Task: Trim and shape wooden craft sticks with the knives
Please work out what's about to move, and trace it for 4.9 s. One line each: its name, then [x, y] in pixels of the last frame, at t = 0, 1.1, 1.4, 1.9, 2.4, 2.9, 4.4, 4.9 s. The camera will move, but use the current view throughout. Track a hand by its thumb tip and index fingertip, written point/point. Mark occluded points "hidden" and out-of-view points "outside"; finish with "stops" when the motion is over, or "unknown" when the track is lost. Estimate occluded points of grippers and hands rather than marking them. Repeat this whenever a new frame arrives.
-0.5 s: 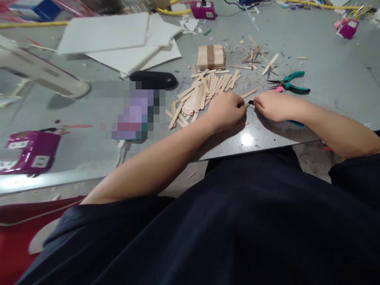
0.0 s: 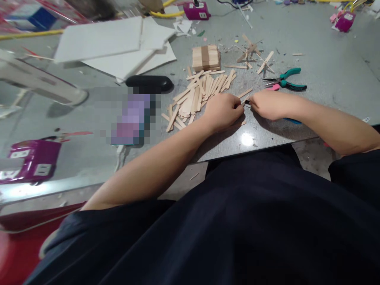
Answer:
blue and black utility knife: [273, 112] [272, 112] [272, 111] [273, 110] [273, 111] [273, 111] [274, 108] [271, 100]
wooden craft stick: [244, 104] [244, 104] [243, 105] [244, 104] [244, 104] [244, 104] [247, 85] [241, 83]
left hand: [238, 107]/[238, 115] [236, 108]/[238, 116] [237, 108]/[238, 115] [237, 109]/[236, 115] [240, 110]/[234, 114] [239, 109]/[233, 114] [244, 97]/[241, 103] [246, 96]/[240, 101]

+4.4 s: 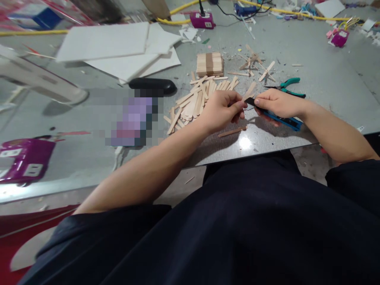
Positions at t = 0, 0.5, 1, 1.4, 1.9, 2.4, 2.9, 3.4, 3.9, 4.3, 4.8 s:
blue and black utility knife: [274, 115] [272, 106] [273, 102] [279, 94] [282, 85] [285, 85] [283, 85] [271, 95] [270, 96] [269, 99] [273, 110]
wooden craft stick: [249, 92] [244, 90] [239, 87] [239, 87] [241, 88] [243, 87] [244, 88] [253, 103] [256, 113] [254, 117] [248, 122]
left hand: [246, 103]/[243, 109] [249, 102]/[242, 107] [241, 100]/[239, 101] [243, 98]/[237, 100] [245, 99]/[239, 102] [246, 99]/[242, 104] [249, 101]/[247, 104] [257, 119]/[254, 106] [254, 111]/[255, 112] [258, 115]/[248, 101] [251, 108]/[246, 107]
right hand: [247, 103]/[260, 113] [252, 87]/[257, 102] [255, 83]/[259, 95] [256, 101]/[270, 84] [261, 85]/[268, 66] [265, 89]/[272, 72] [255, 85]/[270, 78] [239, 98]/[257, 96] [243, 103]/[259, 99] [244, 110]/[258, 105] [245, 115]/[261, 108]

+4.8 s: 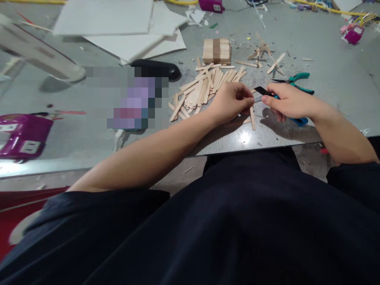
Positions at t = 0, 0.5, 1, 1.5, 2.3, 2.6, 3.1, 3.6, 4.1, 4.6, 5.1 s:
wooden craft stick: [252, 116] [254, 108] [252, 104] [252, 105] [253, 105] [253, 105] [253, 105] [252, 105] [252, 105] [253, 93] [256, 90]
left hand: [257, 101]/[252, 100] [251, 97]/[246, 97] [245, 107]/[241, 113] [244, 109]/[243, 115] [245, 110]/[242, 116] [244, 109]/[243, 115] [245, 111]/[243, 117] [243, 112]/[241, 118] [242, 112]/[237, 118] [248, 103]/[234, 106] [247, 100]/[235, 104]
right hand: [250, 108]/[267, 101] [253, 97]/[269, 93] [258, 102]/[264, 107] [256, 109]/[264, 108] [256, 108]/[263, 109] [255, 109]/[264, 110] [255, 109]/[264, 112] [255, 110]/[264, 110] [255, 111]/[262, 110] [259, 102]/[264, 100] [257, 97]/[264, 95]

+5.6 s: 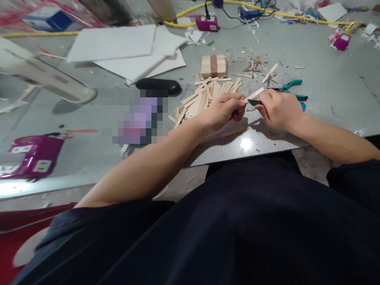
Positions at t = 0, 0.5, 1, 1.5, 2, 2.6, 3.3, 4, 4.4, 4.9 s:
blue and black utility knife: [277, 105] [278, 103] [278, 102] [278, 105] [277, 107] [278, 105] [278, 108] [277, 103] [278, 106] [277, 113]
wooden craft stick: [254, 95] [254, 92] [252, 96] [252, 97] [252, 96] [251, 93] [251, 101] [253, 93] [252, 114] [251, 115]
left hand: [246, 108]/[234, 111] [245, 103]/[237, 114] [244, 104]/[236, 113] [243, 107]/[234, 113] [247, 108]/[238, 115] [244, 103]/[238, 114] [245, 111]/[237, 117] [247, 105]/[240, 117] [246, 114]/[243, 122] [246, 121]/[247, 122]
right hand: [252, 104]/[260, 102] [252, 102]/[259, 101] [253, 104]/[259, 103] [252, 106]/[260, 105] [255, 106]/[261, 105] [252, 101]/[259, 105] [254, 108]/[258, 106] [253, 100]/[260, 100] [254, 108]/[259, 109] [253, 118]/[260, 118]

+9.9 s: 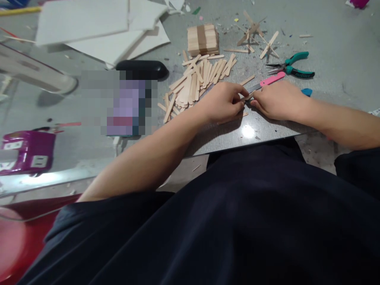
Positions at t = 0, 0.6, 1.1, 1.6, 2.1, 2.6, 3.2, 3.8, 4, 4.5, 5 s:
blue and black utility knife: [278, 97] [280, 96] [278, 96] [278, 96] [278, 96] [278, 97] [278, 99] [278, 87] [279, 79] [286, 77] [282, 77]
wooden craft stick: [249, 97] [249, 97] [248, 97] [248, 99] [249, 100] [249, 99] [249, 97] [249, 79] [247, 72] [258, 71] [251, 68]
left hand: [241, 108]/[249, 102] [240, 107]/[249, 102] [244, 108]/[249, 103] [243, 109]/[248, 104] [241, 108]/[249, 105] [240, 109]/[247, 105] [244, 109]/[248, 104] [245, 89]/[247, 86] [245, 77]/[243, 88] [258, 96]/[248, 102] [252, 88]/[248, 95]
right hand: [251, 102]/[259, 103] [251, 98]/[261, 103] [250, 102]/[258, 103] [250, 102]/[258, 101] [249, 103]/[258, 103] [249, 103]/[257, 101] [249, 102]/[258, 103] [250, 89]/[254, 83] [250, 83]/[257, 76] [258, 88]/[261, 83] [254, 82]/[262, 79]

